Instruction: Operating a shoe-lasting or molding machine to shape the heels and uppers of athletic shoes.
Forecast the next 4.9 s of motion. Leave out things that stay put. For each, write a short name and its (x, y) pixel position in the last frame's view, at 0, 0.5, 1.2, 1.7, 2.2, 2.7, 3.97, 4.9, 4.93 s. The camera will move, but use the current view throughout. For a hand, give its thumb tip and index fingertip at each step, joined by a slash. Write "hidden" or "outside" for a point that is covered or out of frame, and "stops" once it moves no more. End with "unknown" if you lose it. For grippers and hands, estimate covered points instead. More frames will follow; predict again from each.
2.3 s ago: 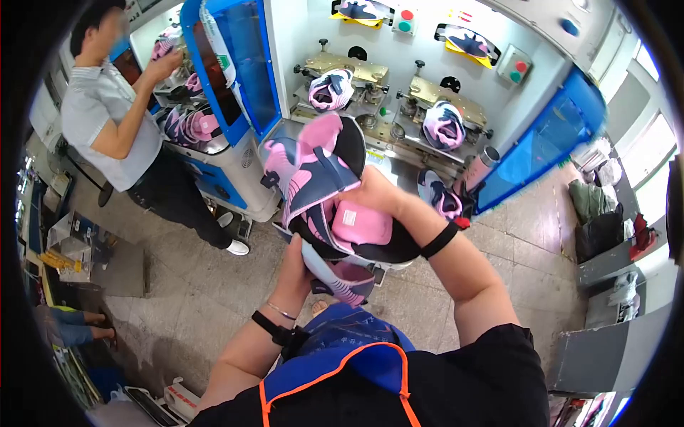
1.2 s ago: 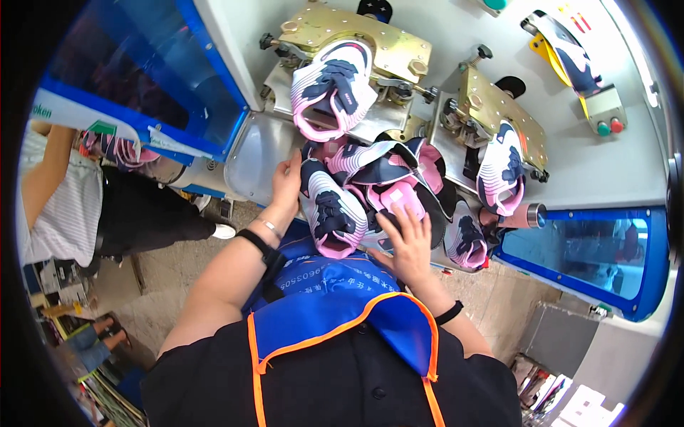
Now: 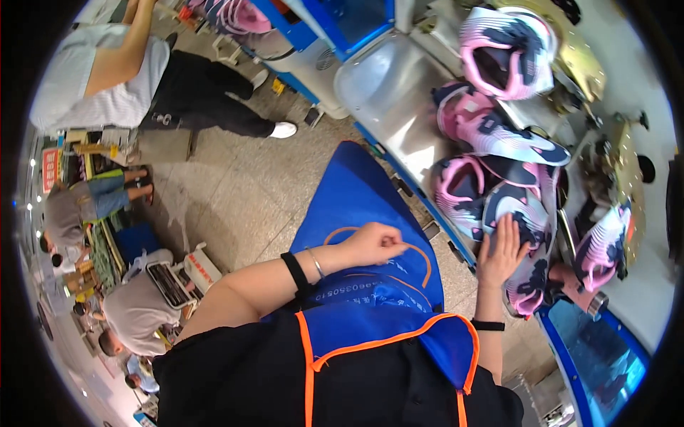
bunch of pink and navy shoe uppers: (492, 160) (520, 164) (503, 157) (489, 152) (510, 163) stops
pink and navy shoe upper: (601, 248) (601, 248) (601, 248) (601, 248) (508, 296) (564, 331) (524, 279) (519, 276) (518, 274)
pink and navy shoe upper: hidden (343, 158) (325, 162) (363, 246) (431, 297) (526, 364) (427, 174) (400, 152) (397, 154)
pink and navy shoe upper: (515, 216) hidden hidden (517, 210) (489, 202) (503, 218) stops
left hand: (402, 250)/(396, 253) (312, 232)/(310, 233) (323, 170)/(318, 170) (361, 255)/(345, 249) (488, 259)/(496, 254) (500, 315)/(506, 303) (465, 127)/(474, 133) (447, 60)/(430, 83) (444, 63)/(427, 86)
right hand: (488, 234)/(504, 217) (511, 239)/(527, 224) (522, 282)/(540, 271) (485, 227)/(501, 207) (481, 235)/(502, 215) (471, 278)/(489, 265) (533, 312)/(543, 301) (510, 306)/(520, 296) (510, 302)/(518, 293)

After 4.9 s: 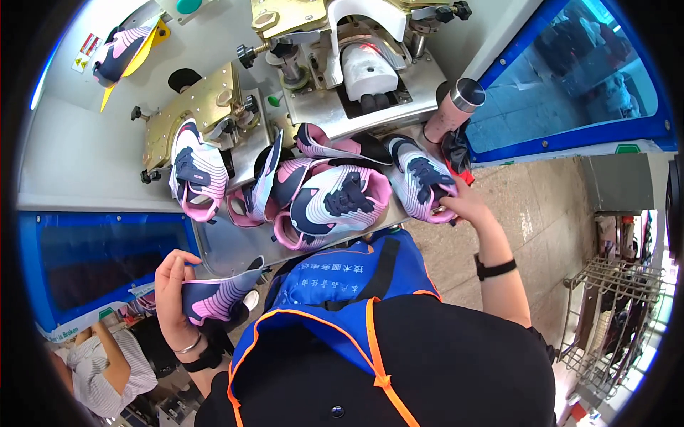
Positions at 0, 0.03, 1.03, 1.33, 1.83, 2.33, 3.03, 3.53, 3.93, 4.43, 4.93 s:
pink and navy shoe upper: (198, 171) (198, 171) (198, 171) (198, 171) (198, 171) (198, 171) (400, 160) (432, 190) (411, 155) (404, 173) (404, 173)
pink and navy shoe upper: (421, 179) (421, 178) (200, 242) (203, 245) (231, 244) (217, 240) (210, 236) stops
pink and navy shoe upper: hidden hidden (225, 262) (223, 278) (428, 181) (383, 191) hidden hidden hidden hidden hidden
pink and navy shoe upper: (221, 295) (221, 297) (237, 339) (240, 318) (246, 295) (219, 313) (218, 301) (216, 223) (225, 216) (229, 276) (234, 280)
pink and navy shoe upper: (123, 51) (123, 51) (123, 51) (123, 51) (123, 51) (123, 51) (123, 51) (123, 51) (123, 51) (123, 51) (174, 186)
left hand: (180, 254)/(193, 263) (181, 255)/(195, 264) (223, 314)/(211, 293) (217, 290)/(222, 282) (219, 267)/(228, 268) (234, 273)/(224, 268) (197, 280)/(198, 279) (152, 228)/(181, 212) (175, 224)/(191, 212) (180, 232)/(195, 227) (181, 233)/(205, 217)
right hand: (447, 198)/(448, 179) (444, 196)/(446, 180) (239, 260)/(222, 231) (240, 273)/(224, 237) (453, 196)/(464, 173) (420, 180)/(421, 160) (398, 226)/(416, 214) (440, 233)/(457, 225) (415, 202)/(430, 181) (132, 90)/(118, 71) (213, 239)/(195, 230)

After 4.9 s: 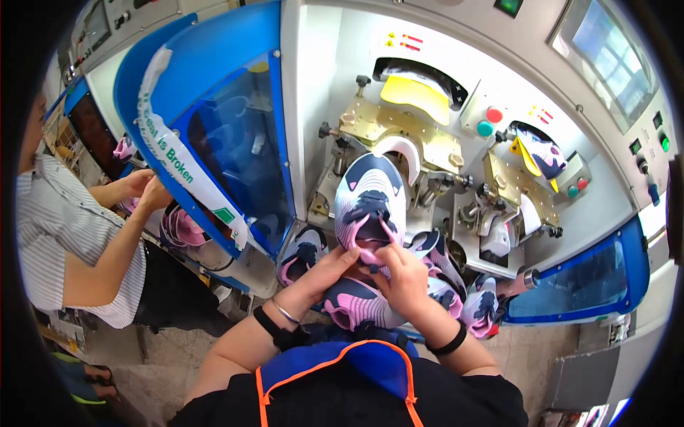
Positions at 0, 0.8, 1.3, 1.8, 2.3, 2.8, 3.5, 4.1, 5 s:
pink and navy shoe upper: (358, 305) (369, 273) (369, 272) (369, 271) (365, 277) (365, 281) (365, 211) (426, 101) (418, 85)
left hand: (355, 241)/(368, 245) (367, 217)/(380, 229) (369, 217)/(384, 228) (369, 216)/(384, 228) (362, 227)/(374, 236) (360, 233)/(370, 245) (320, 157)/(380, 163) (413, 82)/(405, 77) (371, 245)/(373, 231)
right hand: (378, 267)/(382, 251) (363, 208)/(375, 189) (366, 207)/(377, 192) (366, 207)/(376, 192) (363, 215)/(377, 200) (363, 225)/(375, 206) (373, 276)/(387, 256) (436, 118)/(445, 102) (444, 113)/(475, 99)

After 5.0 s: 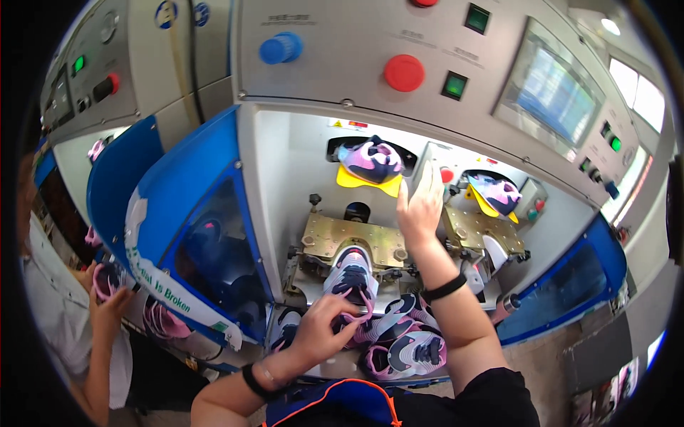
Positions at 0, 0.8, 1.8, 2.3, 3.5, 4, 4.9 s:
pink and navy shoe upper: (495, 193) (503, 216) (469, 285) (469, 285) (468, 288) (466, 290) (497, 296)
pink and navy shoe upper: (406, 354) (406, 354) (406, 354) (406, 354) (406, 354) (406, 354) (461, 326)
left hand: (355, 322)/(354, 310) (415, 348)/(414, 345) (467, 299)/(462, 306) (468, 300)/(463, 311) (465, 307)/(459, 319) (459, 313)/(452, 323) (434, 328)/(451, 320)
right hand: (400, 183)/(428, 163) (504, 240)/(515, 234) (474, 292)/(476, 282) (475, 293)/(476, 285) (472, 299)/(470, 289) (472, 306)/(473, 292) (483, 357)/(486, 348)

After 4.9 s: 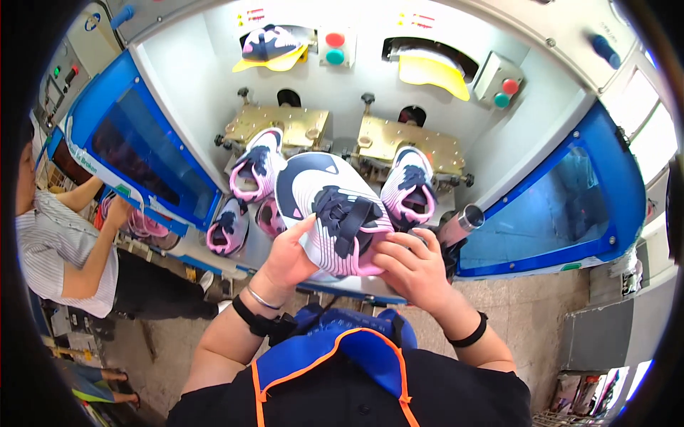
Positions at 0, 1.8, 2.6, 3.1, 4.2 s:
pink and navy shoe upper: (333, 213) (434, 58) stops
left hand: (312, 213)/(344, 209) outside/(281, 312) outside outside/(150, 387) (210, 256)/(217, 260)
right hand: (383, 271)/(381, 258) (363, 137)/(416, 139) (275, 424)/outside (200, 380)/(141, 378) (275, 283)/(278, 276)

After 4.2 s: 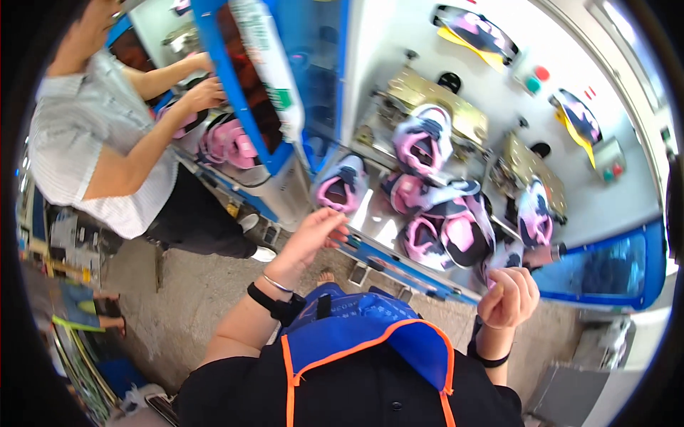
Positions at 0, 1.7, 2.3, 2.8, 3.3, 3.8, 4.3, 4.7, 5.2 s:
pink and navy shoe upper: (476, 32) (476, 32) (476, 32) (476, 32) (476, 32) (476, 32) (476, 32) (476, 32) (467, 46)
pink and navy shoe upper: (423, 140) (423, 140) (424, 141) (422, 140) (421, 140) (424, 142) (356, 170) (344, 178) (344, 178)
left hand: (341, 214)/(345, 222) (386, 184)/(376, 169) (406, 168)/(397, 161) (404, 166)/(395, 159) (403, 165)/(393, 159) (405, 167)/(394, 160) (341, 193)/(325, 174) (319, 183)/(300, 178) (374, 191)/(375, 184)
right hand: (496, 277)/(494, 270) (416, 189)/(428, 167) (409, 198)/(417, 181) (406, 196)/(415, 178) (408, 198)/(414, 176) (409, 201)/(415, 181) (406, 248)/(403, 232) (392, 217)/(390, 200) (468, 58)/(479, 53)

